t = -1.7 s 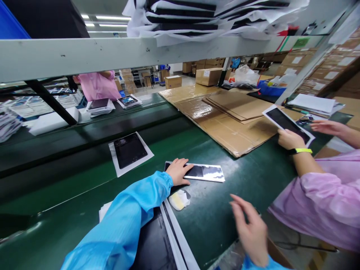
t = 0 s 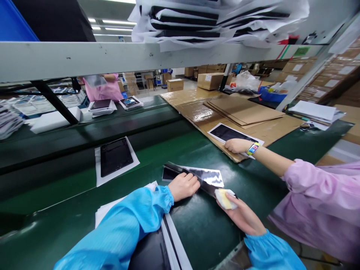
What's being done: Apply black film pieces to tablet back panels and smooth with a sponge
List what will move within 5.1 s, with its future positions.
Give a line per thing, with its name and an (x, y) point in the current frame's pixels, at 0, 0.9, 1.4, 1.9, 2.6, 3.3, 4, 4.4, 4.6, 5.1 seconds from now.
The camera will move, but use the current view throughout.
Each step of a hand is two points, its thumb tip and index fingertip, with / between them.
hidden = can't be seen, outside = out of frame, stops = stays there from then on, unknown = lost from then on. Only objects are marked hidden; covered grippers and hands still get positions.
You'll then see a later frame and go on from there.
yellow and white sponge: (226, 199) (207, 195) (215, 197) (186, 200) (147, 203) stops
strip of black film pieces on clear liner: (197, 181) (191, 186) (189, 178) stops
black film piece: hidden (192, 193) (151, 198) (119, 210) stops
left hand: (195, 181)/(194, 183) (191, 186)/(191, 182) (144, 197)/(148, 198) (116, 208)/(122, 204) (122, 209)/(129, 206) (122, 210)/(130, 206) (123, 209)/(130, 207) (123, 211)/(129, 206) (125, 213)/(128, 206) (125, 213)/(128, 208)
right hand: (226, 192)/(220, 191) (208, 193)/(202, 192) (213, 193)/(211, 196) unknown

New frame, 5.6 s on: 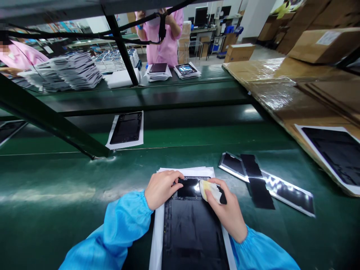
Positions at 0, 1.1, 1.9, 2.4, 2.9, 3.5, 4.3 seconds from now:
yellow and white sponge: (211, 191) (188, 185) (205, 194) (223, 194) (205, 188) (187, 191) (218, 189)
left hand: (179, 184)/(182, 180) (176, 197)/(181, 192) (177, 196)/(181, 191) (177, 195)/(181, 191) (175, 194)/(181, 191) (165, 187)/(177, 182) (171, 188)/(183, 187)
right hand: (209, 190)/(208, 184) (190, 184)/(188, 179) (208, 192)/(207, 187) (218, 190)/(218, 185) (206, 185)/(205, 180) (188, 189)/(186, 183) (216, 187)/(213, 179)

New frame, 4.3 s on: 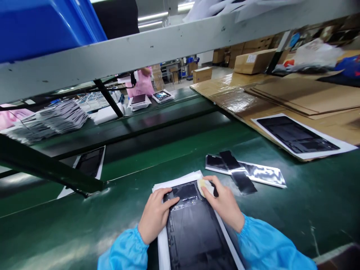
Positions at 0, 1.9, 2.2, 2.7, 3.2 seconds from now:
black tablet back panel on white sheet: (195, 232) (203, 174) (195, 127) (188, 133) (188, 133)
yellow and white sponge: (206, 187) (250, 176) (227, 181) (223, 183) (247, 219)
black film piece: (185, 193) (218, 143) (202, 113) hidden hidden
left hand: (167, 200)/(178, 196) (196, 174)/(194, 165) (200, 125)/(197, 125) (214, 145)/(215, 140) (241, 194)/(242, 177)
right hand: (203, 186)/(201, 181) (252, 170)/(245, 164) (228, 181)/(221, 174) (223, 181)/(217, 178) (245, 213)/(238, 211)

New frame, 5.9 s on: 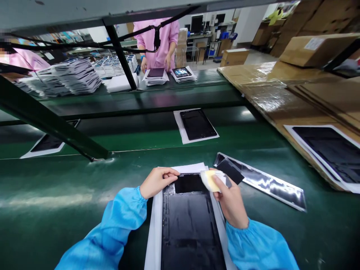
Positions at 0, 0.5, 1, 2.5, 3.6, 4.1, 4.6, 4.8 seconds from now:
yellow and white sponge: (215, 181) (209, 183) (206, 185) (202, 186) (202, 186) (202, 186) (192, 184) (186, 184)
left hand: (176, 178)/(179, 176) (176, 177)/(179, 176) (176, 177)/(179, 177) (176, 179)/(179, 177) (177, 180)/(179, 177) (177, 187)/(178, 178) (173, 207)/(178, 192) (172, 206)/(177, 192)
right hand: (213, 174)/(210, 170) (204, 179)/(205, 175) (203, 182)/(202, 176) (200, 184)/(198, 179) (200, 184)/(199, 179) (200, 184)/(199, 179) (189, 183)/(188, 176) (186, 181)/(184, 176)

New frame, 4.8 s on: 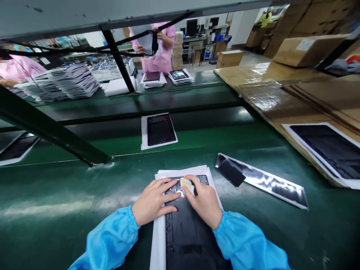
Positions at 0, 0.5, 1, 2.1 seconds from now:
yellow and white sponge: (188, 187) (208, 186) (204, 191) (222, 193)
left hand: (175, 209)/(180, 195) (176, 206)/(180, 195) (172, 201)/(178, 198) (185, 169)/(183, 172)
right hand: (188, 184)/(185, 178) (204, 184)/(202, 179) (205, 188)/(201, 182) (223, 188)/(215, 185)

